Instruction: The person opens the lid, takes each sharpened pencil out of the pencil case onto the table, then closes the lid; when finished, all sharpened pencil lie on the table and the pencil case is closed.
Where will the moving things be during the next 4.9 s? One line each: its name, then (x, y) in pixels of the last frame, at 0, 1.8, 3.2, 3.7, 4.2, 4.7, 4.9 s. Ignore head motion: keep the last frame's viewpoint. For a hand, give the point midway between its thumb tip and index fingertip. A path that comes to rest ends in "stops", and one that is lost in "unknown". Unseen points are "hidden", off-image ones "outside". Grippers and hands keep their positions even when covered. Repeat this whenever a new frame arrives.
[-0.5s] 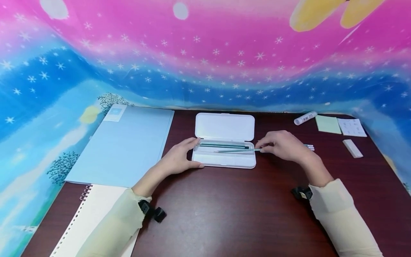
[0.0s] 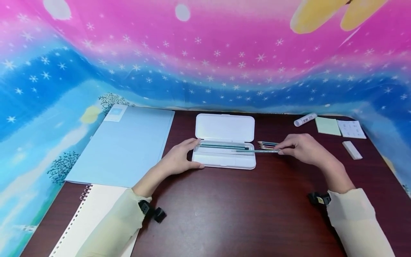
light green pencil: (257, 151) (286, 151) stops
right hand: (273, 151) (300, 153) (270, 144) (239, 150) (237, 156) (241, 151) (247, 148)

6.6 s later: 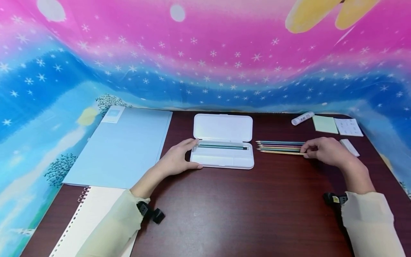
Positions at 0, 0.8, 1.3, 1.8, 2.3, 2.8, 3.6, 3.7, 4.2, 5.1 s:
teal pencil with pale eraser: (222, 145) (222, 145) (222, 145) (222, 145) (222, 145) (223, 148) (246, 144) (250, 143) (270, 146) (287, 154)
right hand: (299, 153) (297, 153) (262, 141) (232, 142) (231, 148) (233, 151) (261, 145) (266, 145) (287, 148) (297, 153)

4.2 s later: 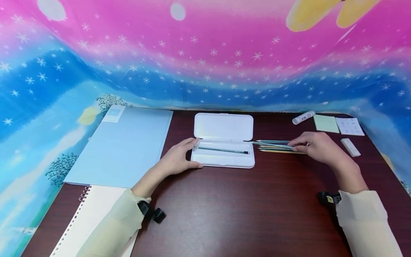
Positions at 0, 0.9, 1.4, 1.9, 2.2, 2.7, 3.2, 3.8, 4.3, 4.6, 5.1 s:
teal pencil with pale eraser: (271, 146) (287, 153) stops
teal pencil with black end: (223, 150) (223, 150) (223, 150) (223, 150) (223, 150) (222, 150) (221, 151) (223, 149) (247, 145) (263, 147) (287, 153)
right hand: (287, 148) (298, 152) (286, 144) (238, 141) (230, 147) (228, 146) (229, 152) (234, 150) (262, 145) (276, 147) (296, 155)

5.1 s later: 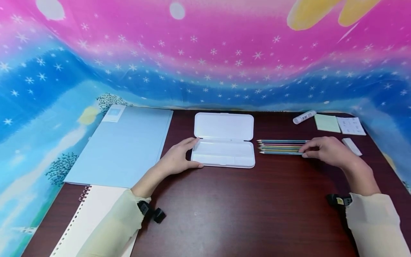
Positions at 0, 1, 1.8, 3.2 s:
right hand: (297, 154) (286, 144) (251, 117) unknown

